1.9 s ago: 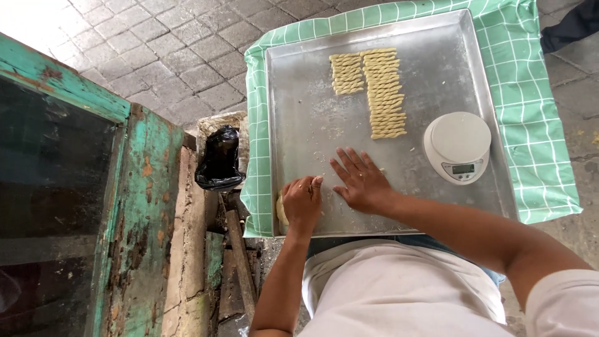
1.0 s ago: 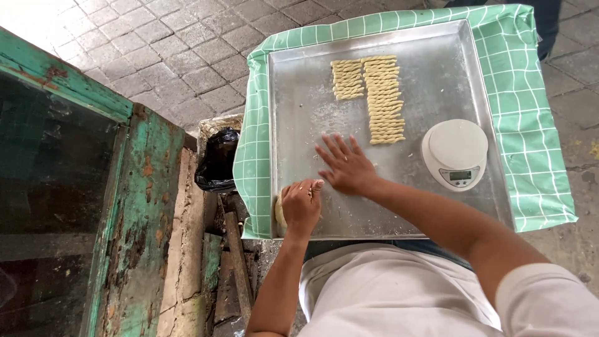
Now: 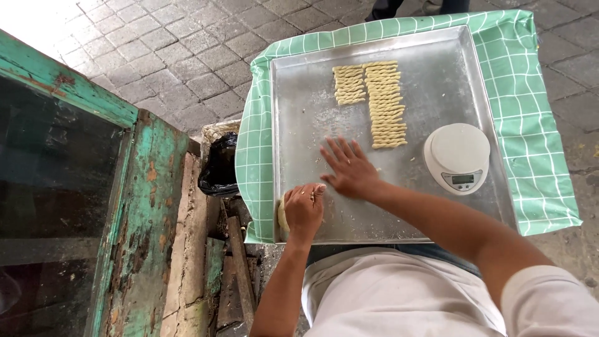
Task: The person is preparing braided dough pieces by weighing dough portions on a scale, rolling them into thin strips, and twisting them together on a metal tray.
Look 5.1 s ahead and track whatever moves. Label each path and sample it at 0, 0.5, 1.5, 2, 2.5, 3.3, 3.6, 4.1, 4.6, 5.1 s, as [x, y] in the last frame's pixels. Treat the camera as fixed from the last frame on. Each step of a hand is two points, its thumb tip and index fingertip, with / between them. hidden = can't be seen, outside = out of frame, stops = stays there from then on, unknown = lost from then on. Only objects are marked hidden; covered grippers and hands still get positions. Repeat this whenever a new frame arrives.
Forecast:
dough strip: hidden [339, 174] [352, 170] [358, 169] [360, 171] [367, 186] [366, 180] [369, 180] [371, 180] [370, 187]
left hand: [321, 184]/[318, 187] [319, 183]/[314, 181] [366, 193]/[350, 162] [366, 196]/[352, 166] [369, 200]/[354, 170] [376, 225]/[361, 189] [371, 210]/[359, 178] [378, 210]/[360, 177] [377, 212]/[359, 179] [373, 222]/[365, 189]
right hand: [320, 174]/[320, 151] [314, 150]/[317, 125] [359, 178]/[352, 158] [361, 189]/[360, 162] [364, 195]/[366, 167] [372, 215]/[370, 190] [370, 198]/[370, 177] [375, 195]/[375, 175] [379, 194]/[379, 174] [372, 211]/[369, 187]

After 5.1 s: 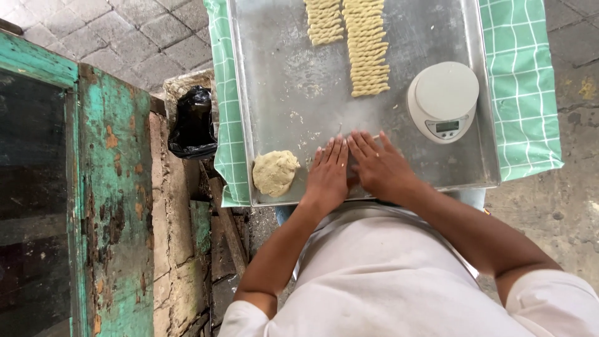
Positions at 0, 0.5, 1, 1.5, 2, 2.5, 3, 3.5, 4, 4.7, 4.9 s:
dough strip: [349, 141] [350, 144] [353, 147] [351, 146] [352, 150] [358, 145] [359, 144] [362, 145] [354, 150] [359, 150] [359, 153]
left hand: [353, 178]/[344, 144] [359, 182]/[345, 144] [363, 178]/[343, 144] [362, 182]/[348, 147] [363, 183]/[346, 148] [367, 177]/[352, 142] [368, 176]/[352, 142] [369, 179]/[355, 145] [361, 184]/[350, 151] [367, 180]/[349, 150] [369, 186]/[349, 155]
right hand: [352, 167]/[348, 141] [354, 165]/[353, 142] [360, 166]/[362, 141] [354, 168]/[351, 144] [358, 168]/[357, 144] [365, 165]/[362, 142] [365, 163]/[364, 140] [369, 163]/[367, 142] [357, 172]/[354, 151] [363, 171]/[366, 146] [365, 176]/[368, 150]

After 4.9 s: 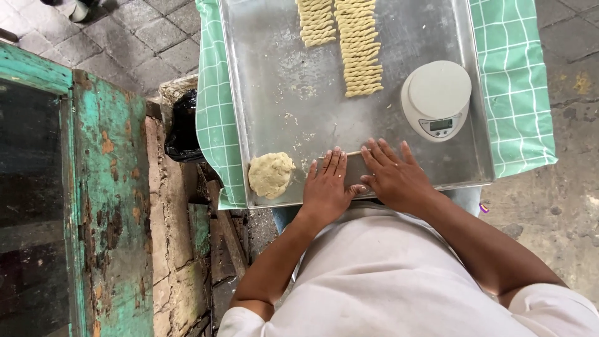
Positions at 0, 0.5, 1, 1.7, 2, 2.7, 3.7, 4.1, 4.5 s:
left hand: [364, 186]/[344, 156] [361, 187]/[337, 158] [352, 187]/[332, 158] [331, 168]/[328, 166] [344, 174]/[343, 173] [357, 168]/[352, 149] [350, 165]/[352, 149] [355, 158]/[359, 155] [350, 153]/[352, 148]
right hand: [360, 177]/[362, 151] [364, 179]/[365, 155] [380, 166]/[379, 143] [380, 162]/[382, 158] [375, 165]/[376, 162] [367, 170]/[362, 167] [367, 170]/[364, 167] [372, 171]/[368, 168] [376, 163]/[373, 159]

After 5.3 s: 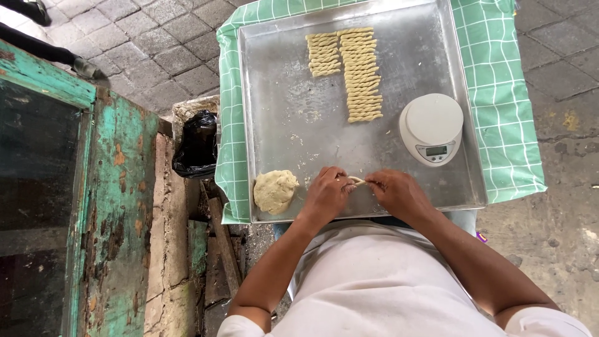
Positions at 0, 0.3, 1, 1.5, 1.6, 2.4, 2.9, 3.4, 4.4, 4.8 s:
dough strip: [357, 182] [357, 182] [356, 187] [356, 188] [355, 186] [353, 175] [352, 175] [348, 173] [342, 146] [324, 76]
left hand: [352, 187]/[351, 184] [350, 183]/[352, 172] [350, 188]/[345, 188] [345, 193]/[343, 191] [344, 189]/[342, 190] [342, 178]/[340, 174] [343, 179]/[341, 176] [341, 179]/[339, 176] [331, 151]/[332, 154] [311, 84]/[314, 80]
right hand: [369, 185]/[366, 179] [368, 187]/[366, 179] [367, 190]/[366, 183] [369, 187]/[367, 183] [368, 185]/[366, 182] [363, 169]/[365, 171] [370, 190]/[361, 177] [360, 185]/[356, 165] [350, 142]/[355, 144] [347, 72]/[351, 85]

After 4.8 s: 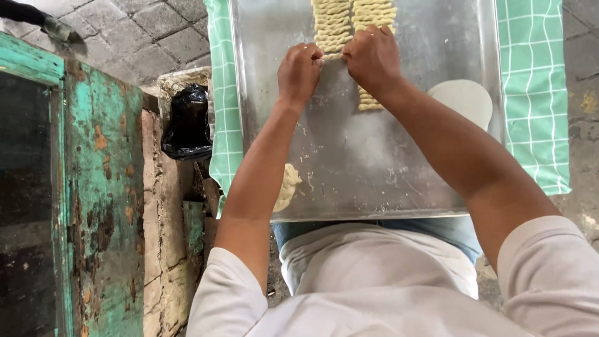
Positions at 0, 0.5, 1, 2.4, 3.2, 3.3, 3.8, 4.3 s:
small dough piece: hidden hidden hidden [290, 172] [289, 175] [289, 174] [352, 185] [360, 186]
large dough lump: [286, 186] [286, 186] [286, 186] [272, 191] [277, 193] [278, 193] [282, 195] [286, 202]
left hand: [315, 63]/[319, 59] [314, 55]/[318, 53] [321, 55]/[317, 52] [295, 178]/[284, 172] [292, 174]/[283, 175] [292, 172]/[282, 174] [287, 167]/[282, 150] [362, 198]/[361, 187]
right hand: [358, 50]/[362, 66] [361, 43]/[360, 58] [335, 49]/[345, 52] [308, 188]/[303, 175] [298, 179]/[293, 170] [304, 181]/[299, 173] [359, 181]/[357, 175] [362, 193]/[366, 177]

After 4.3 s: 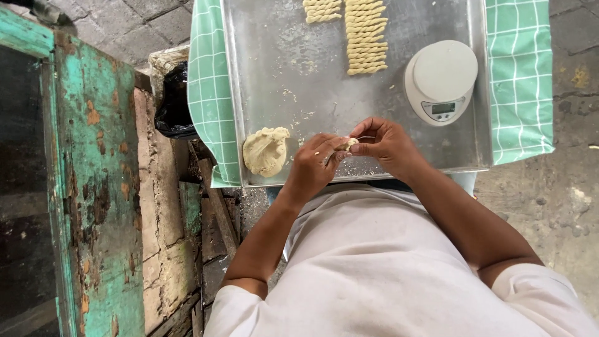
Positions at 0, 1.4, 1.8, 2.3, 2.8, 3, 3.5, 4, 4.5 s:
small dough piece: [349, 143] [446, 70] [446, 70] [446, 70] [446, 70] [449, 71] [375, 134] [357, 158] [358, 163]
left hand: [351, 151]/[350, 140] [289, 136]/[286, 135] [284, 141]/[278, 141] [278, 140]/[277, 126] [273, 141]/[281, 135] [298, 146]/[284, 131] [344, 157]/[343, 147] [361, 162]/[360, 160] [357, 162]/[359, 162]
right hand: [352, 150]/[356, 135] [408, 107]/[414, 100] [358, 168]/[355, 159] [360, 167]/[357, 159] [387, 129]/[387, 124] [438, 79]/[455, 62] [378, 134]/[375, 130] [362, 157]/[359, 156] [361, 162]/[360, 158]

